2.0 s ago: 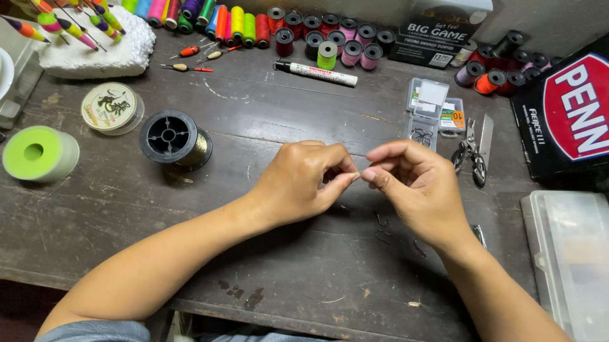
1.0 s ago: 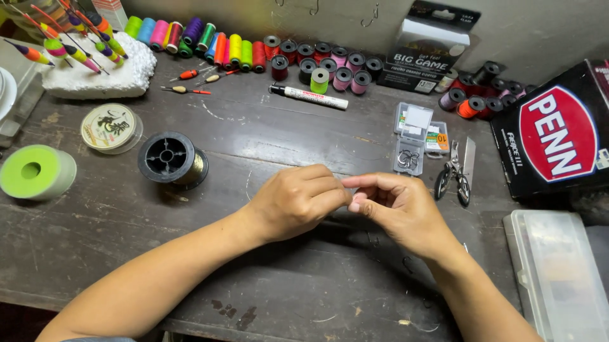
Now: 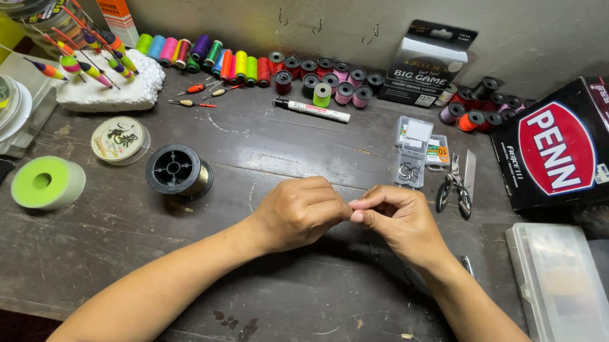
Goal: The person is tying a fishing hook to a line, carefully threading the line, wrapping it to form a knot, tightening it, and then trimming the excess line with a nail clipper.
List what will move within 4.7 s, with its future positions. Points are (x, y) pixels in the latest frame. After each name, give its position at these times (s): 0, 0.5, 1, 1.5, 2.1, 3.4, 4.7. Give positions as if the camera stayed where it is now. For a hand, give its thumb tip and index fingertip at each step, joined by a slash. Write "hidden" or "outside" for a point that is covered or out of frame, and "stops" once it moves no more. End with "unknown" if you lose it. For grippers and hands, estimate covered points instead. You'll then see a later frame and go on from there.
thin clear fishing line: (352, 212) (367, 197) (367, 198) (357, 202) (362, 201) (368, 196) (350, 206)
left hand: (348, 209)/(339, 216) (341, 204)/(342, 203) (339, 201)/(339, 200) (339, 203)/(340, 201) (339, 204)/(347, 199) (332, 203)/(337, 204) (343, 198)/(346, 198)
right hand: (349, 216)/(351, 205) (400, 178)/(399, 180) (429, 167)/(425, 172) (369, 198)/(373, 199) (368, 189)/(365, 189) (406, 161)/(407, 163) (342, 215)/(333, 210)

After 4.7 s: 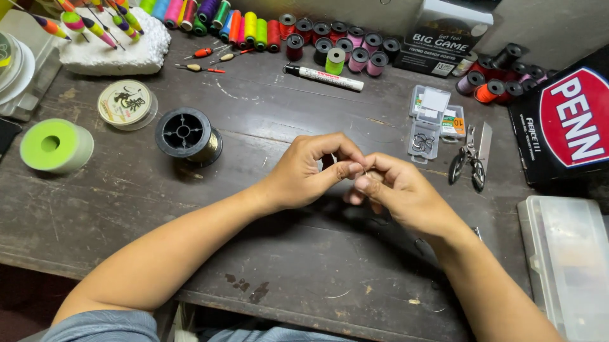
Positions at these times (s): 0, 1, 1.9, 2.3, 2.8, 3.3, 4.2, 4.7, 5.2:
thin clear fishing line: (365, 172) (378, 162) (365, 171) (362, 170) (361, 172) (366, 170) (361, 172) (368, 174) (366, 167)
left hand: (360, 161)/(363, 163) (340, 140)/(343, 142) (360, 169)/(362, 170) (356, 166)/(361, 168) (355, 163)/(358, 165) (359, 171)/(356, 169) (356, 162)/(356, 167) (358, 170)/(361, 170) (362, 169)/(354, 176)
right hand: (356, 182)/(347, 177) (416, 150)/(420, 155) (368, 170)/(367, 167) (363, 173)/(364, 168) (363, 173)/(361, 171) (370, 167)/(369, 168) (369, 175)/(364, 175) (376, 171)/(372, 173) (369, 164)/(372, 157)

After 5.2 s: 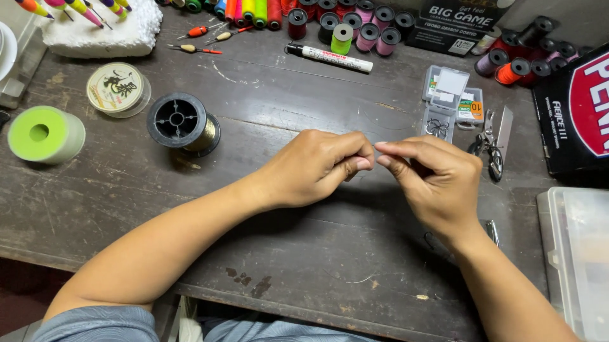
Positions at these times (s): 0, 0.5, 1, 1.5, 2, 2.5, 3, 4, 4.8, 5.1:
left hand: (369, 160)/(360, 168) (358, 153)/(367, 147) (364, 156)/(360, 162) (361, 154)/(357, 163) (364, 158)/(358, 170) (359, 150)/(362, 154) (367, 163)/(365, 165) (365, 158)/(370, 162) stops
right hand: (377, 154)/(380, 147) (380, 161)/(372, 163) (381, 160)/(380, 141) (373, 156)/(370, 151) (375, 154)/(373, 152) (376, 166)/(373, 173) (384, 154)/(381, 153) (384, 154)/(381, 157) (383, 152)/(383, 152) (379, 159)/(377, 158)

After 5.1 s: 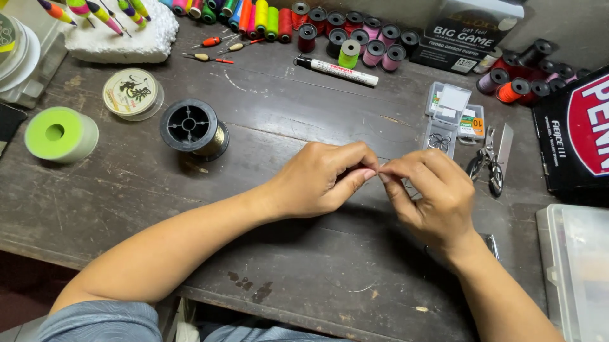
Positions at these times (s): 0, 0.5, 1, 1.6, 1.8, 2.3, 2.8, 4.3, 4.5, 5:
thin clear fishing line: (378, 172) (387, 172) (382, 160) (374, 158) (380, 170) (378, 177) (398, 154) (381, 187) (380, 186) (373, 179)
left hand: (371, 170)/(373, 172) (372, 171)/(384, 170) (370, 162)/(366, 165) (367, 155)/(372, 158) (369, 170)/(370, 172) (370, 178)/(372, 179) (366, 171)/(366, 173) (377, 193)/(375, 189) (372, 187)/(373, 190) (368, 177)/(362, 180)
right hand: (382, 170)/(380, 168) (395, 172)/(389, 174) (395, 166)/(390, 163) (393, 183)/(367, 157) (375, 200)/(357, 147) (372, 186)/(360, 166) (445, 128)/(446, 133) (387, 196)/(414, 180) (385, 193)/(406, 180) (374, 179)/(379, 176)

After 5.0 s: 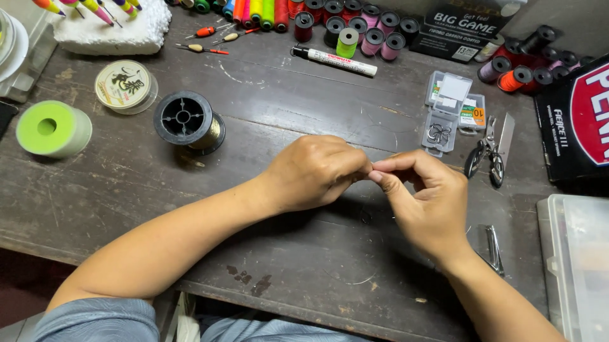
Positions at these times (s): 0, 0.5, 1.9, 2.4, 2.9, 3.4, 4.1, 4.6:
thin clear fishing line: (371, 172) (404, 165) (368, 156) (382, 151) (378, 149) (376, 149) (379, 155) (387, 152)
left hand: (366, 170)/(361, 173) (371, 171)/(362, 170) (360, 151)/(361, 149) (366, 155)/(371, 152) (365, 144)/(367, 136) (366, 145)/(368, 138) (368, 144)/(369, 135) (373, 151)/(377, 133)
right hand: (373, 172)/(378, 169) (515, 145)/(508, 143) (375, 173)/(368, 159) (390, 157)/(391, 150) (388, 156)/(386, 152) (382, 158)/(382, 155) (378, 167)/(380, 163) (389, 163)/(393, 161)

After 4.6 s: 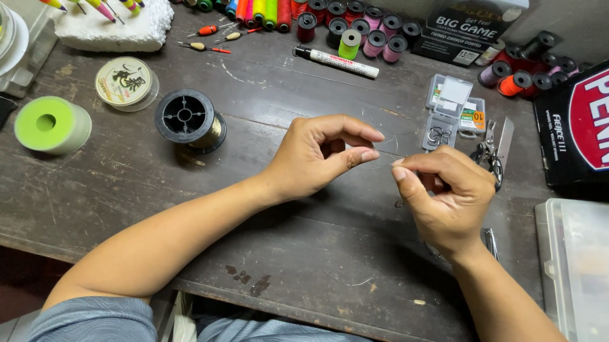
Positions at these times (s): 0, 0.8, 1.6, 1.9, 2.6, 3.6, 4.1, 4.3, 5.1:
thin clear fishing line: (390, 154) (378, 168) (387, 170) (387, 167) (386, 168) (387, 168) (384, 159) (386, 156) (392, 148)
left hand: (376, 153)/(380, 135) (374, 161)/(377, 147) (377, 165)/(368, 147) (378, 167)/(356, 146) (375, 164)/(376, 158) (377, 167)/(362, 161) (370, 151)/(349, 145) (368, 146)/(345, 133) (363, 146)/(343, 134)
right hand: (392, 165)/(395, 163) (383, 179)/(386, 179) (399, 175)/(403, 185) (399, 172)/(400, 179) (394, 180)/(396, 187) (395, 175)/(397, 181) (390, 174)/(398, 183) (391, 173)/(397, 182) (419, 154)/(431, 153)

